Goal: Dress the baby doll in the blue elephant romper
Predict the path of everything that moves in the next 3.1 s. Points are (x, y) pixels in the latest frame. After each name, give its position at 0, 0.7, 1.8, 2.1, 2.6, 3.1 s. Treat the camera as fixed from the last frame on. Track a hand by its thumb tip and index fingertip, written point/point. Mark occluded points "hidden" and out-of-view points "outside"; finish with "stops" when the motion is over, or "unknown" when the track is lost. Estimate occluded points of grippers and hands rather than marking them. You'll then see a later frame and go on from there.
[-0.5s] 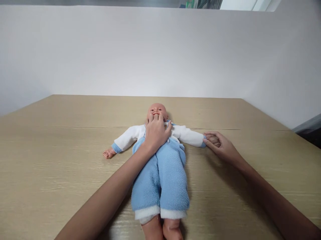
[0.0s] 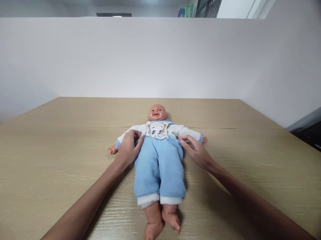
left hand: (144, 136)/(142, 136) (141, 137)/(141, 141) (142, 132)/(142, 134) (181, 138)/(179, 128) (183, 134)/(182, 126) (170, 119)/(168, 114)
right hand: (182, 141)/(180, 143) (177, 135)/(177, 137) (194, 143)/(195, 133) (193, 141)/(200, 127) (188, 143)/(198, 127) (176, 143)/(172, 140)

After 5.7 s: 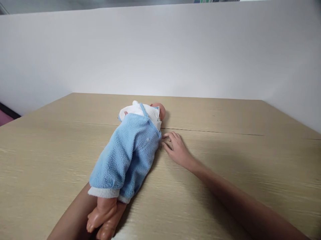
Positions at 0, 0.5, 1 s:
right hand: (165, 143)/(163, 140) (192, 159)/(191, 158) (191, 160)/(190, 161)

